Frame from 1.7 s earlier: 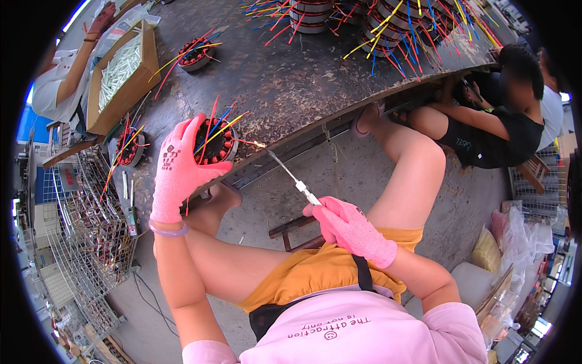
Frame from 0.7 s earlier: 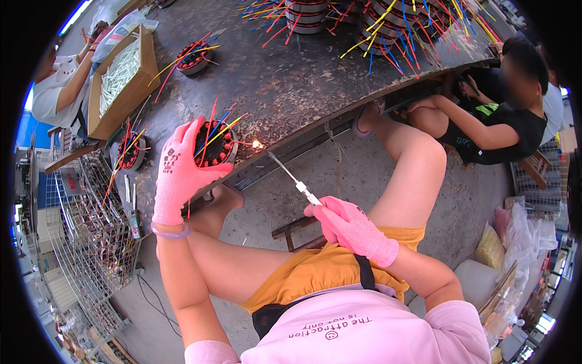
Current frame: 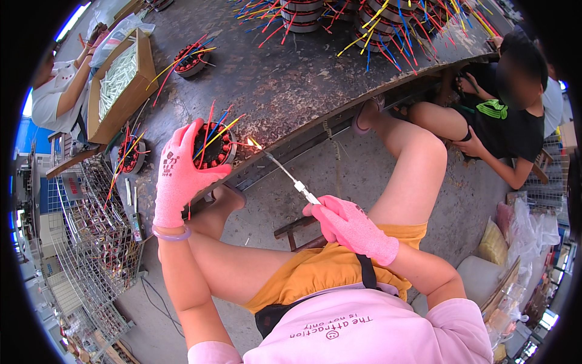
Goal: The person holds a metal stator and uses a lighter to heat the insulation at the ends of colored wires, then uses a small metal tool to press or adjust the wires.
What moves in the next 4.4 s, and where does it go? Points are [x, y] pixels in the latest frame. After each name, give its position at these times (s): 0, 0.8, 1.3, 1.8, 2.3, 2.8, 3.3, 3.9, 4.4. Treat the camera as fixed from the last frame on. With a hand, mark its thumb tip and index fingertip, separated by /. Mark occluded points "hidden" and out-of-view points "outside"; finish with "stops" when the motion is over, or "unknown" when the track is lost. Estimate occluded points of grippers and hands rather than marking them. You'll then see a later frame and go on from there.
metal stator with colored wires: [213, 147] [216, 149] [218, 150] [218, 148] [226, 143] [218, 149] stops

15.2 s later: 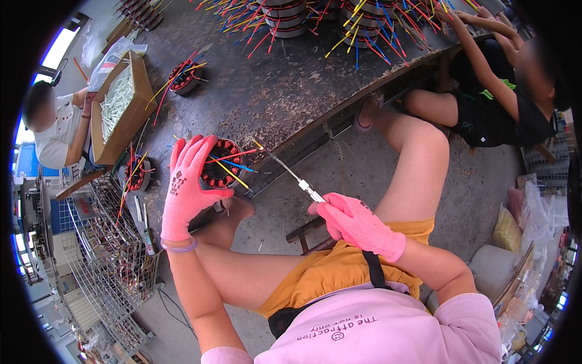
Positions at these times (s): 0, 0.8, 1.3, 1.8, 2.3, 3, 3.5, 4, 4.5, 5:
slim metal gas torch: [304, 185] [304, 184] [311, 182] [329, 173] [318, 185] [333, 158] [338, 154] [343, 151] [341, 153] [338, 155]
metal stator with colored wires: [219, 164] [219, 163] [223, 165] [222, 159] [225, 159] [161, 76] [179, 67] [176, 70] stops
left hand: [229, 192]/[214, 137] [228, 192]/[214, 137] [231, 188]/[217, 134] [229, 187]/[216, 130] [233, 184]/[215, 131] [182, 90]/[151, 69] [193, 75]/[164, 61] [186, 75]/[160, 67] stops
right hand: [321, 207]/[317, 216] [319, 207]/[316, 215] [327, 204]/[322, 214] [349, 198]/[335, 199] [339, 206]/[328, 213] [354, 182]/[340, 186] unknown

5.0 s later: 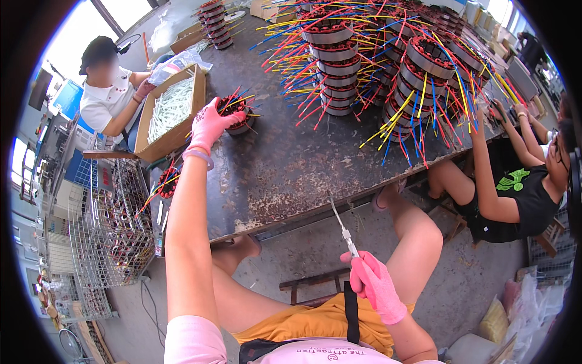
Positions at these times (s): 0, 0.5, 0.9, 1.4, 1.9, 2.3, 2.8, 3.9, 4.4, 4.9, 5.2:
slim metal gas torch: [346, 234] [342, 236] [335, 240] [320, 247] [318, 250] [308, 258] [299, 259] stops
metal stator with colored wires: [169, 183] [169, 183] [173, 179] [213, 191] [237, 207] stops
left hand: [243, 116]/[219, 100] [236, 112]/[212, 97] [179, 191]/[160, 159] [218, 212]/[203, 166] [242, 228]/[246, 177] [238, 226]/[230, 177] [240, 224]/[230, 181] [253, 221]/[229, 178] [243, 225]/[231, 180] stops
right hand: [355, 259]/[343, 258] [353, 261]/[342, 260] [345, 263]/[334, 264] [332, 270]/[322, 275] [330, 273]/[321, 277] [320, 278]/[314, 281] [310, 279]/[305, 284] stops

